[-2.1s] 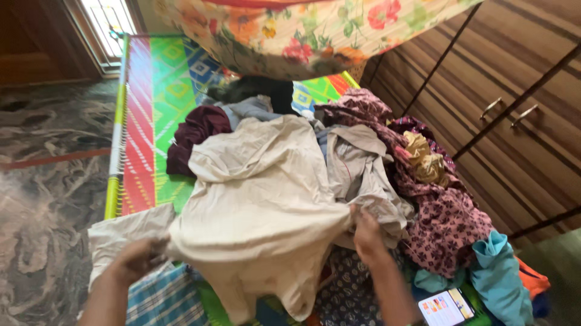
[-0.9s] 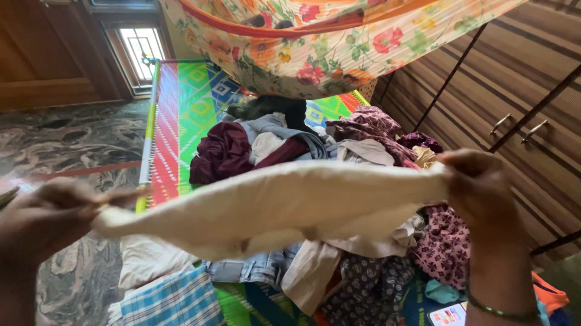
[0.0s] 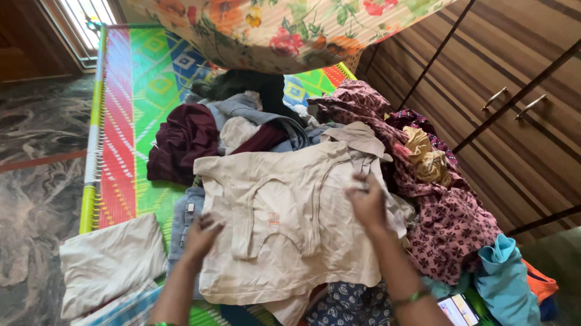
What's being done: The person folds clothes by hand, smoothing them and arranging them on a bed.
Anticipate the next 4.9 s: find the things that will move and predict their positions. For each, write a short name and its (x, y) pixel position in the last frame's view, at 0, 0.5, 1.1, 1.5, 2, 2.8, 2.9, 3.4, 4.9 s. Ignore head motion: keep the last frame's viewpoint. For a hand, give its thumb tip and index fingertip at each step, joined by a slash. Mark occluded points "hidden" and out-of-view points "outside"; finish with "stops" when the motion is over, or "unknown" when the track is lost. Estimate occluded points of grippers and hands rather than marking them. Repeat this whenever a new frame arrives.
white sleeveless undershirt: (283, 225) (280, 230) (279, 227) (279, 227) (283, 229) (286, 231) (287, 229) (288, 231) (288, 247)
left hand: (222, 222)/(210, 214) (212, 273)/(207, 278) (211, 276)/(204, 276) (237, 251)/(225, 254) (232, 262)/(224, 250) (189, 202)/(186, 204) (182, 191)/(183, 197) (202, 195)/(188, 204) (211, 264)/(207, 257)
right hand: (345, 192)/(352, 179) (311, 254)/(320, 245) (362, 258)/(384, 254) (371, 250)/(376, 247) (323, 240)/(328, 231) (346, 148)/(346, 156) (338, 140)/(342, 153) (333, 159)/(337, 157) (358, 202)/(350, 197)

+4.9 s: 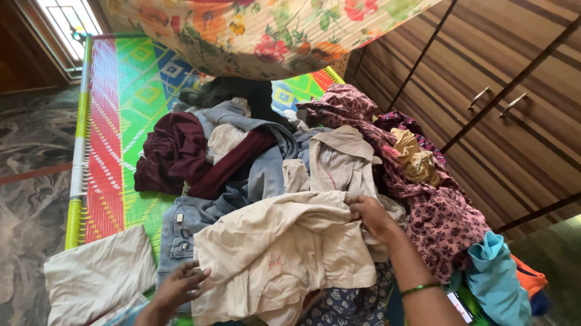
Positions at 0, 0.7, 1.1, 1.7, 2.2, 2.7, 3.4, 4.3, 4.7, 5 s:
white sleeveless undershirt: (283, 254) (278, 248) (247, 218) (262, 261) (262, 262) (248, 295) (178, 305) (62, 323) outside (113, 317)
left hand: (206, 274)/(202, 266) (152, 232)/(157, 234) (38, 211)/(16, 194) (68, 209)/(49, 192) (206, 206)/(200, 207) (242, 235)/(242, 213) (137, 266)/(136, 245) outside outside outside/(46, 322)
right hand: (351, 205)/(343, 201) (364, 173)/(363, 177) (408, 146)/(411, 125) (396, 149)/(399, 149) (290, 195)/(292, 166) (243, 212)/(238, 173) (251, 257)/(251, 236) (166, 302)/(150, 301) outside (132, 258)/(123, 248)

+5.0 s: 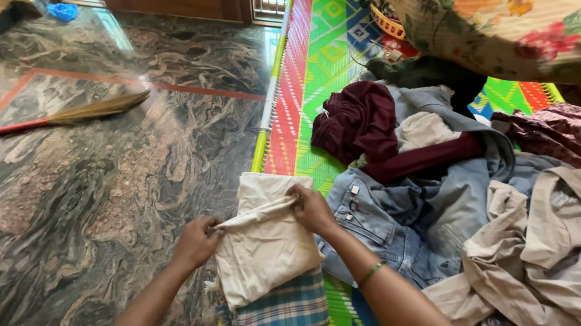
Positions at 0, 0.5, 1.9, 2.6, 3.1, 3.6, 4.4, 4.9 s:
white sleeveless undershirt: (265, 249) (261, 258) (265, 210) (269, 202) (265, 213) (261, 213) (265, 207) (263, 200)
left hand: (220, 234)/(217, 225) (268, 276)/(263, 248) (244, 237)/(245, 247) (218, 230)/(201, 203) (249, 251)/(251, 238) (269, 280)/(272, 258) (241, 249)/(216, 219) (276, 239)/(285, 198)
right hand: (295, 207)/(291, 194) (280, 283)/(283, 251) (279, 226)/(273, 214) (288, 233)/(271, 215) (280, 225)/(298, 200) (293, 204)/(303, 189) (261, 245)/(259, 215) (411, 247)/(409, 222)

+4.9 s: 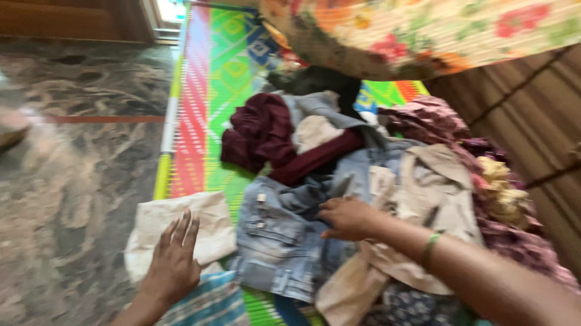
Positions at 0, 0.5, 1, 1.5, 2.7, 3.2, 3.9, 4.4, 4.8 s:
white sleeveless undershirt: hidden hidden (502, 254) (502, 254) (473, 244) (469, 245) outside (377, 225) (334, 216)
cream cotton garment: hidden hidden (479, 238) (466, 230) (385, 220) (398, 264) stops
beige collared shirt: (422, 204) (422, 204) (406, 205) (409, 207) (455, 165) stops
left hand: (193, 260)/(197, 218) (393, 241)/(416, 203) (408, 216)/(415, 199) (389, 222)/(399, 207) (366, 232)/(335, 209) (400, 254)/(402, 219) (398, 255)/(379, 215) (336, 273)/(309, 237) (335, 277)/(317, 253)
right hand: (325, 238)/(322, 217) (440, 213)/(469, 197) (375, 268)/(372, 259) (438, 241)/(443, 235) (464, 253)/(463, 246) (445, 270)/(448, 258) (528, 127)/(515, 109) (396, 217)/(393, 208) (349, 271)/(344, 250)

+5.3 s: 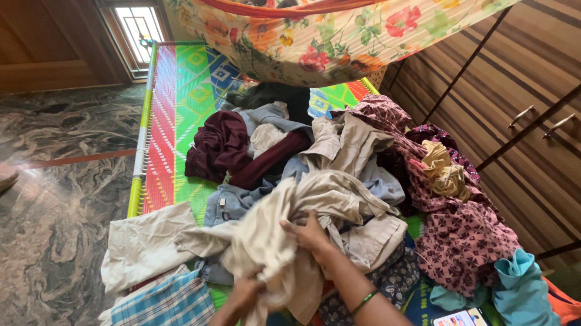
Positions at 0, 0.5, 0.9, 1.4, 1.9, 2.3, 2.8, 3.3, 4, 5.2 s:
white sleeveless undershirt: (263, 240) (290, 231) (263, 48) (282, 186) (284, 185) (292, 185) (293, 181) (249, 150) (202, 80) (282, 202)
left hand: (262, 277)/(266, 273) (266, 273)/(257, 236) (164, 107)/(155, 101) (231, 263)/(229, 254) (270, 228)/(273, 217) (280, 212)/(275, 202) (273, 196)/(270, 195) (101, 67)/(116, 78) outside (226, 256)/(212, 251)
right hand: (281, 230)/(295, 220) (293, 179)/(286, 178) outside (401, 186)/(392, 182) (318, 206)/(310, 204) (320, 227)/(300, 209) (328, 228)/(309, 201) (344, 169)/(338, 152) outside (355, 220)/(358, 211)

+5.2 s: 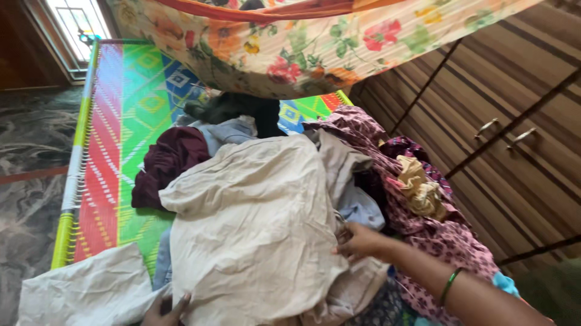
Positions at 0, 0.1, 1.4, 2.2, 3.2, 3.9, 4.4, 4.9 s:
white sleeveless undershirt: (254, 231) (253, 230) (256, 235) (260, 226) (204, 164) (147, 217) (177, 201) (190, 203)
left hand: (191, 297)/(175, 291) (189, 304)/(174, 296) (156, 294)/(155, 285) (181, 272)/(189, 288) outside outside outside (161, 174)/(155, 145)
right hand: (334, 252)/(337, 239) (335, 259)/(337, 248) (350, 232)/(342, 222) (346, 228)/(348, 230) (383, 69)/(376, 57) (379, 83)/(376, 82) (394, 95)/(388, 97) (229, 135)/(236, 133)

